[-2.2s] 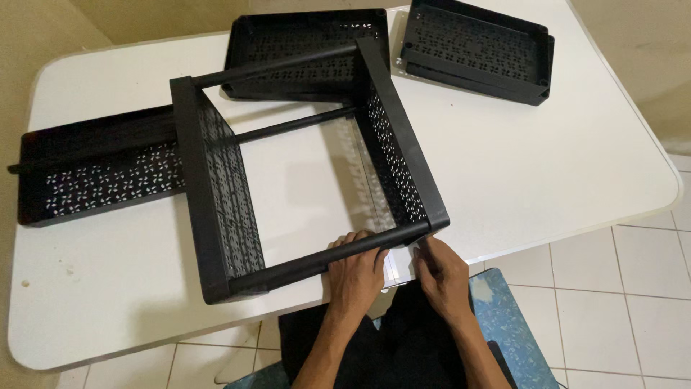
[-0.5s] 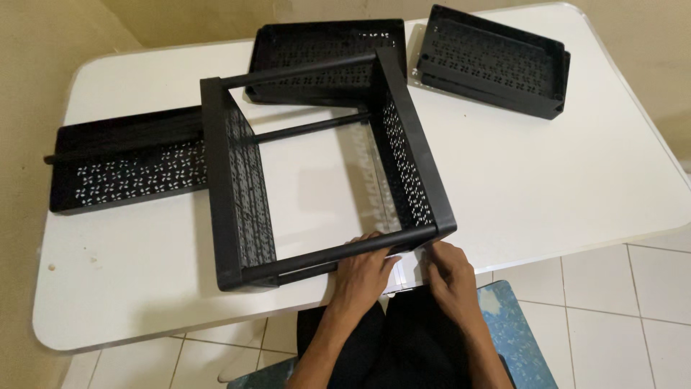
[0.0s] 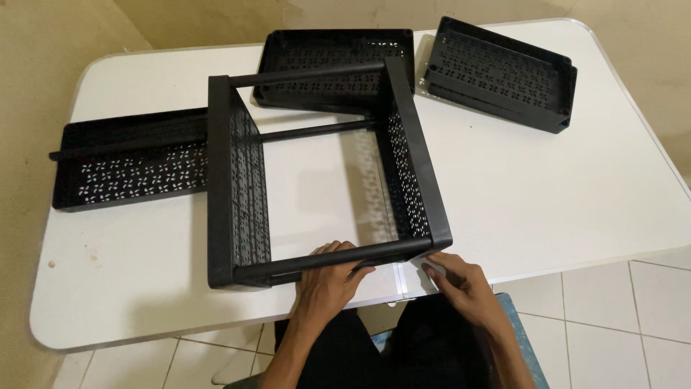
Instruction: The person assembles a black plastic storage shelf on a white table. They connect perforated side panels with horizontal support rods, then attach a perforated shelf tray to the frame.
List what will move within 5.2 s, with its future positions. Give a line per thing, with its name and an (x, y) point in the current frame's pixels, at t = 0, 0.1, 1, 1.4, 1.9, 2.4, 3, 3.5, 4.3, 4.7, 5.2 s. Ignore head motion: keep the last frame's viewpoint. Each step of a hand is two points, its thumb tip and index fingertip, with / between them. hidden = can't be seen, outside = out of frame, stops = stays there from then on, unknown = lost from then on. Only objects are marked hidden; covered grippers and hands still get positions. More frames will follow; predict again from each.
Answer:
left hand: (373, 272)/(362, 264) (373, 272)/(360, 264) (350, 278)/(336, 237) (367, 261)/(324, 267) (379, 260)/(334, 269) (324, 275)/(291, 261) (375, 243)/(352, 267) (390, 248)/(388, 254) (313, 280)/(289, 267) (381, 271)/(346, 265) (428, 261)/(393, 252)
right hand: (434, 274)/(426, 258) (433, 274)/(425, 257) (457, 242)/(445, 219) (429, 218)/(402, 238) (427, 215)/(406, 235) (432, 224)/(405, 239) (433, 225)/(405, 221) (434, 226)/(415, 220) (442, 232)/(411, 226) stops

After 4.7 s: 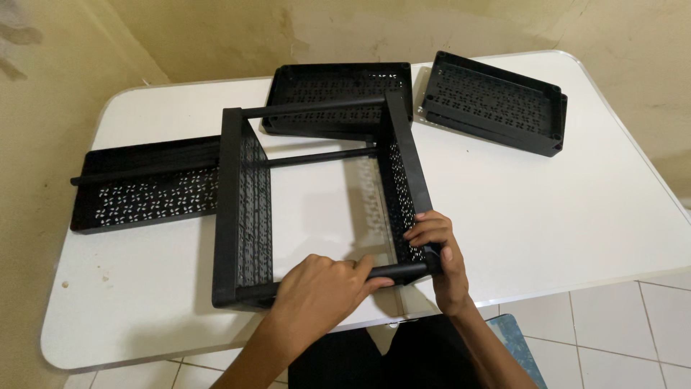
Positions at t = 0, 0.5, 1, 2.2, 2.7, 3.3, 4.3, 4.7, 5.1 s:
black plastic shelf frame with perforated panels and rods: (322, 201) (324, 201) (324, 199) (326, 223) (319, 231) (335, 201) (327, 175) (337, 163) (339, 187)
left hand: (387, 287)/(353, 281) (432, 278)/(398, 269) (325, 293)/(301, 285) (422, 308)/(392, 303) (241, 254)/(222, 247) (259, 276)/(249, 271) (352, 230)/(314, 201) (387, 217)/(344, 207) (425, 239)/(387, 222)
right hand: (449, 249)/(415, 244) (448, 246)/(417, 243) (432, 251)/(414, 245) (439, 278)/(422, 243) (402, 248)/(424, 215) (423, 264)/(452, 215) (520, 205)/(508, 131) (522, 189)/(488, 130) (527, 215)/(494, 165)

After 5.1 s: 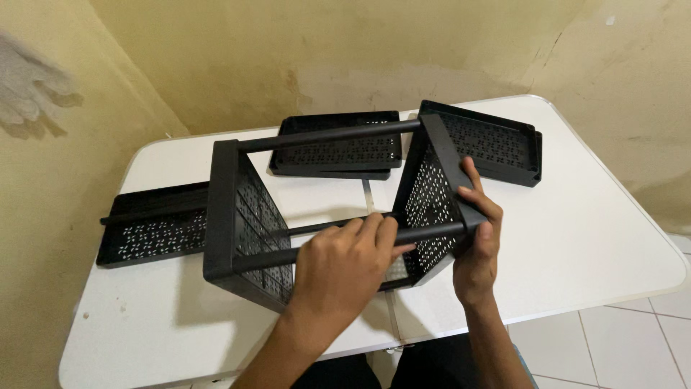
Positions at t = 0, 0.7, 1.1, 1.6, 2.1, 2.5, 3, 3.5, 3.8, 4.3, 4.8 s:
black plastic shelf frame with perforated panels and rods: (340, 211) (337, 235) (342, 234) (342, 239) (343, 229) (337, 226) (336, 228) (340, 228) (339, 228) (338, 228) (329, 233)
left hand: (410, 249)/(379, 237) (384, 321)/(372, 305) (368, 324)/(354, 317) (371, 320)/(357, 317) (347, 342)/(331, 317) (350, 304)/(333, 295) (405, 279)/(387, 298) (336, 311)/(313, 304) (354, 313)/(325, 309) (393, 299)/(361, 296) (342, 327)/(318, 318)
right hand: (488, 226)/(462, 190) (439, 306)/(440, 281) (465, 308)/(450, 286) (455, 304)/(435, 295) (459, 289)/(450, 258) (435, 254)/(414, 240) (438, 257)/(417, 244) (440, 268)/(418, 248) (444, 270)/(420, 252) (444, 267)/(421, 248) (439, 294)/(409, 280)

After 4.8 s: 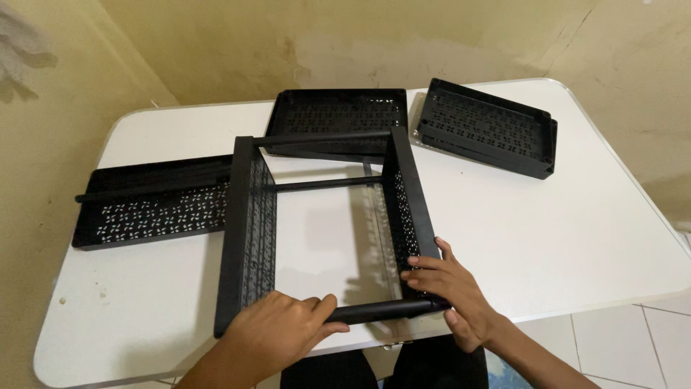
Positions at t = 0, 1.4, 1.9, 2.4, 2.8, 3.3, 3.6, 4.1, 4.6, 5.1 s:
black plastic shelf frame with perforated panels and rods: (329, 229) (334, 222) (333, 224) (335, 226) (336, 215) (341, 213) (346, 209) (348, 210) (341, 207) (340, 209)
left hand: (341, 334)/(315, 321) (353, 323)/(320, 313) (372, 320)/(352, 291) (221, 285)/(231, 227) (250, 273)/(247, 230) (278, 305)/(279, 297) (288, 299)/(288, 311) (348, 332)/(345, 306) (329, 308)/(329, 297) (325, 327)/(321, 312)
right hand: (450, 304)/(416, 284) (419, 317)/(432, 274) (413, 297)/(432, 268) (440, 279)/(408, 264) (425, 275)/(412, 272) (413, 296)/(417, 283) (413, 295)/(416, 284) (414, 348)/(431, 321) (370, 307)/(362, 294) (357, 314)/(345, 295)

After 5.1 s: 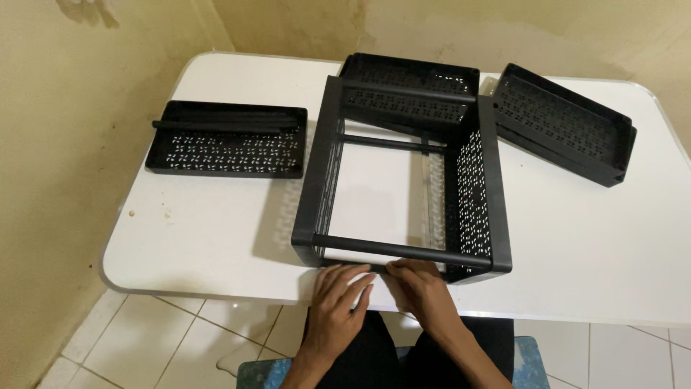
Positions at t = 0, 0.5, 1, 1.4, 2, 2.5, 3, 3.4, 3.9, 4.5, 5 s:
black plastic shelf frame with perforated panels and rods: (404, 179) (414, 181) (412, 184) (412, 178) (414, 179) (408, 180) (418, 186) (414, 190) (424, 190) (412, 187) (404, 182)
left hand: (370, 289)/(369, 274) (316, 279)/(305, 266) (316, 276)/(311, 264) (311, 273)/(307, 270) (313, 274)/(308, 271) (316, 279)/(314, 274) (318, 280)/(317, 275) (298, 285)/(297, 276) (434, 287)/(440, 265) (466, 278)/(460, 267) (441, 278)/(438, 264)
right hand: (398, 284)/(390, 265) (368, 281)/(359, 263) (345, 280)/(340, 264) (396, 279)/(391, 263) (336, 277)/(335, 266) (390, 280)/(385, 266) (341, 283)/(343, 271) (385, 297)/(378, 278) (505, 294)/(527, 276) (494, 285)/(488, 271) (491, 294)/(488, 264)

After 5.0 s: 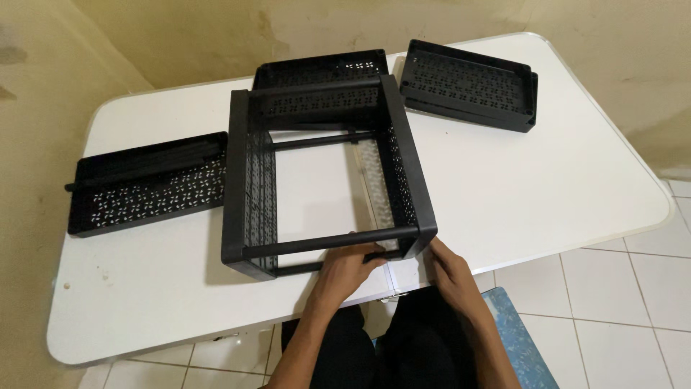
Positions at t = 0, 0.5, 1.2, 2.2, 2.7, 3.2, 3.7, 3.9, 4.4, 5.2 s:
left hand: (385, 262)/(380, 250) (405, 254)/(399, 246) (375, 265)/(370, 254) (338, 271)/(345, 255) (382, 273)/(380, 247) (369, 266)/(349, 234) (392, 271)/(384, 239) (351, 276)/(348, 261) (343, 276)/(333, 270) (311, 278)/(313, 270)
right hand: (436, 263)/(426, 236) (427, 267)/(416, 245) (414, 268)/(417, 245) (404, 264)/(409, 246) (403, 265)/(411, 243) (403, 266)/(410, 250) (401, 262)/(412, 243) (401, 263)/(411, 242) stops

